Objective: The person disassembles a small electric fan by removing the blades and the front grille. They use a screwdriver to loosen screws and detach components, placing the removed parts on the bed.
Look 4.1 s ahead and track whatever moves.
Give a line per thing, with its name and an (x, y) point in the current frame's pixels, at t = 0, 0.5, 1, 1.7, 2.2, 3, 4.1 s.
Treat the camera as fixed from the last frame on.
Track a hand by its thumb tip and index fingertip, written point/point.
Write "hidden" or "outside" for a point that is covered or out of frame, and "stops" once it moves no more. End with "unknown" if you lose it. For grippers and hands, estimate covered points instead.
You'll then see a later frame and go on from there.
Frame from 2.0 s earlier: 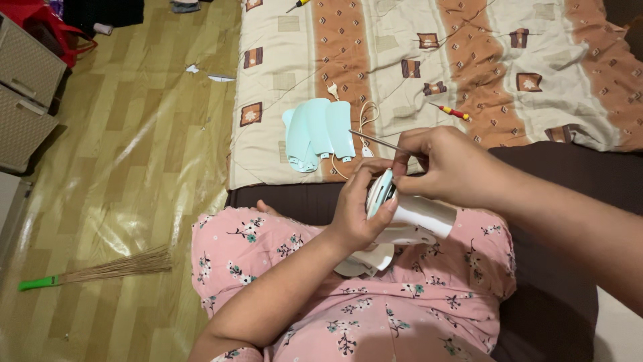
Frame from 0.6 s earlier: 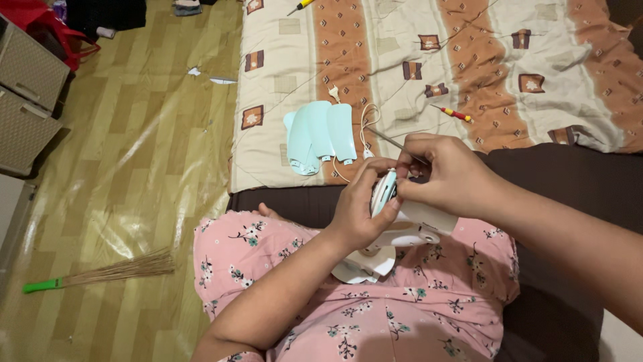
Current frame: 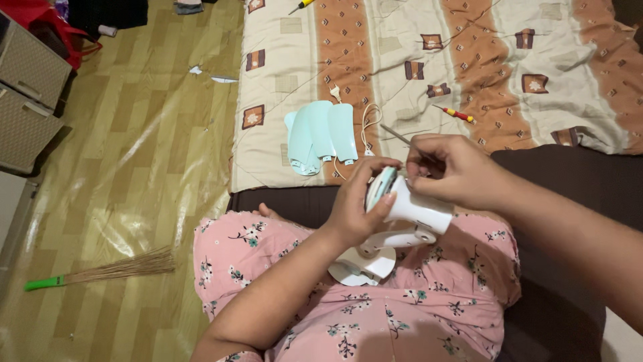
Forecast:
white and mint clip fan body: (402, 217) (384, 201) (377, 188) (399, 195) (422, 220) (423, 227) (428, 230)
long red-handled screwdriver: (420, 150) (442, 140) (424, 137) (441, 142) stops
left hand: (394, 196)/(393, 165) (362, 175)/(369, 148) (352, 167)/(358, 143) (400, 186)/(386, 152) (422, 215)/(420, 177) (418, 222)/(415, 184) (420, 241)/(424, 182)
right hand: (415, 185)/(417, 181) (426, 138)/(427, 140) (417, 144)/(420, 142) (400, 227)/(400, 149) (413, 239)/(421, 160) (415, 244)/(415, 180) (416, 252)/(433, 188)

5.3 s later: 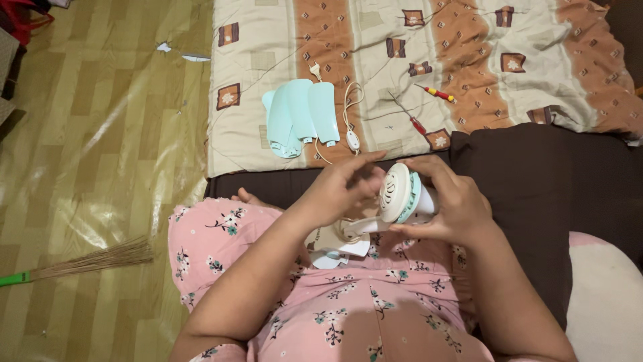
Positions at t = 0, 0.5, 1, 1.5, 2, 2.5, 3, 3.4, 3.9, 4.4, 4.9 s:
white and mint clip fan body: (402, 206) (400, 204) (395, 203) (399, 201) (343, 194) (338, 189) (335, 188) (335, 182) (350, 169) (361, 172) (369, 174)
left hand: (384, 194)/(386, 156) (392, 218)/(390, 165) (386, 212)/(388, 164) (398, 228)/(393, 154) (301, 148)/(341, 136) (297, 139)/(341, 129) (296, 135)/(340, 126) (290, 129)/(333, 123) (287, 127)/(314, 111) (310, 137)/(315, 113) (347, 172)/(334, 128)
right hand: (391, 229)/(409, 166) (385, 233)/(408, 162) (377, 224)/(399, 158) (393, 222)/(404, 159) (361, 213)/(357, 178) (351, 206)/(344, 182) (346, 207)/(340, 180) (340, 208)/(342, 175) (356, 187)/(343, 172) (372, 177)/(350, 169) (414, 165)/(423, 122)

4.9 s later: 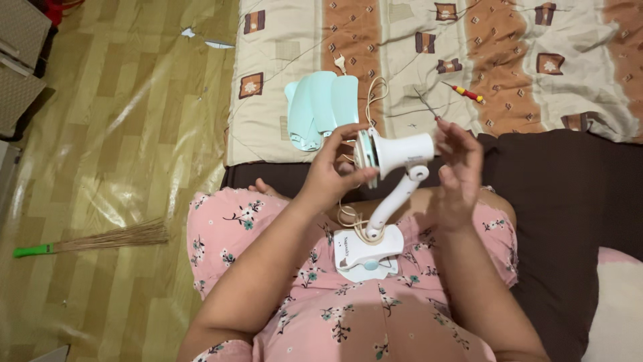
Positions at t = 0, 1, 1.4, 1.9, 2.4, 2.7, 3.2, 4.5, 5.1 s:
white and mint clip fan body: (396, 176) (408, 191) (412, 192) (417, 193) (424, 198) (435, 198) (391, 152) (351, 181) (367, 188)
left hand: (374, 173)/(364, 128) (397, 218)/(403, 154) (401, 229)/(400, 150) (404, 221)/(411, 154) (408, 221)/(403, 182) (414, 220)/(418, 208) (393, 177)/(387, 164) (333, 143)/(338, 150) (357, 154)/(359, 160)
right hand: (446, 170)/(457, 127) (407, 214)/(395, 146) (413, 217)/(408, 148) (424, 219)/(409, 152) (452, 206)/(432, 149) (471, 208)/(449, 145) (441, 164)/(466, 108) (369, 205)/(385, 125) (391, 217)/(405, 144)

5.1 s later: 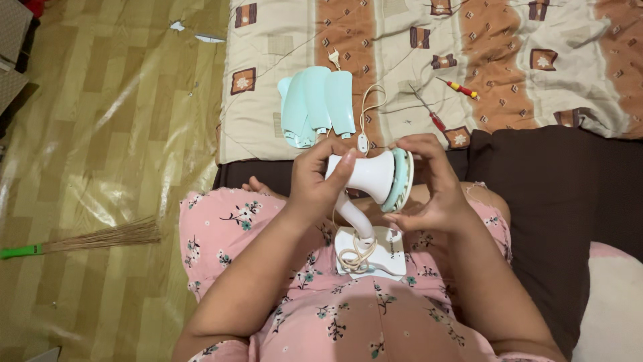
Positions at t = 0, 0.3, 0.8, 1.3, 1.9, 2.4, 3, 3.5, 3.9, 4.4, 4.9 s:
left hand: (351, 155)/(353, 161) (358, 160)/(353, 162) (378, 180)/(363, 135) (375, 200)/(370, 141) (365, 209)/(362, 161) (368, 220)/(370, 158) (367, 223)/(380, 159) (366, 230)/(373, 156) (363, 225)/(371, 156) (366, 227)/(379, 152) (379, 239)/(389, 121)
right hand: (386, 218)/(400, 145) (384, 218)/(406, 146) (375, 217)/(387, 147) (366, 223)/(376, 152) (361, 229)/(377, 163) (370, 223)/(386, 159) (373, 232)/(386, 162) (372, 228)/(387, 164) (360, 225)/(380, 165) (365, 222)/(376, 168) (372, 223)/(379, 162)

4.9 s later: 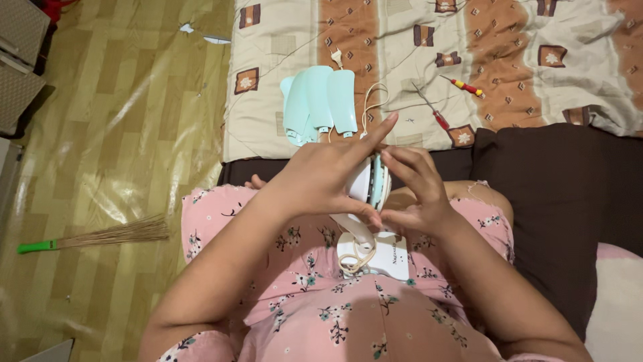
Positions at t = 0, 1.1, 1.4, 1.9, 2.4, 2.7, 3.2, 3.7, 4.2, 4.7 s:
white and mint clip fan body: (367, 191) (371, 177) (367, 167) (342, 150) (341, 144) (340, 147) (332, 144) (330, 141) (328, 142) (324, 133)
long red-handled screwdriver: (434, 111) (434, 111) (434, 111) (434, 111) (428, 103) (455, 78) (477, 169) (527, 177) (512, 152) (439, 97)
left hand: (380, 231)/(390, 113) (371, 199)/(395, 195) (385, 181)/(379, 184) (361, 150)/(357, 159) (342, 139)/(352, 161) (322, 127)/(352, 156) (311, 124)/(348, 148) (306, 121)/(345, 145) (303, 122)/(342, 148) (299, 114)/(337, 141)
right hand: (374, 217)/(382, 155) (410, 181)/(409, 122) (403, 156)/(381, 102) (443, 112)/(449, 109) (421, 122)/(434, 119) (453, 89)/(451, 90) (469, 202)/(479, 185) (513, 188)/(520, 189) (500, 162)/(515, 169) (423, 110)/(422, 113)

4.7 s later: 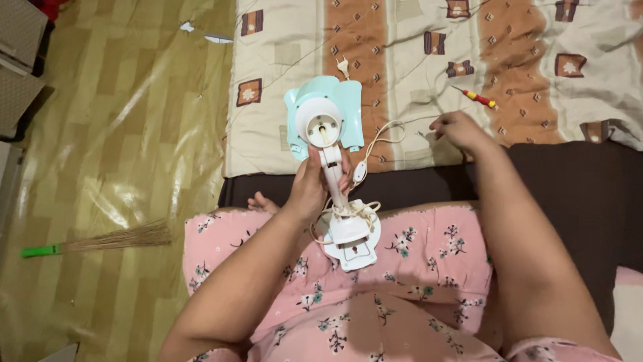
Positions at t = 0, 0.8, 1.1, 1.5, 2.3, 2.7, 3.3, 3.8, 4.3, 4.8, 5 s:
white and mint clip fan body: (332, 164) (332, 154) (336, 153) (337, 155) (338, 158) (343, 168) (351, 170) (353, 169) stops
long red-handled screwdriver: (450, 131) (463, 111) (475, 103) (454, 107) (481, 109) (457, 126) hidden hidden hidden hidden hidden
left hand: (306, 146)/(344, 170) (310, 137)/(344, 163) (313, 136)/(347, 162) (314, 138)/(347, 165) (315, 141)/(349, 165) (318, 153)/(363, 166) (324, 147)/(371, 165) (326, 146)/(369, 161) (336, 151)/(378, 163) (336, 156)/(379, 167) (334, 158)/(375, 169)
right hand: (433, 127)/(432, 128) (450, 120)/(453, 120) (462, 111)/(467, 115) (438, 119)/(443, 116) (466, 112)/(470, 117) (452, 123)/(438, 113) (445, 201)/(441, 183) (420, 188)/(425, 177) (417, 186)/(425, 182) stops

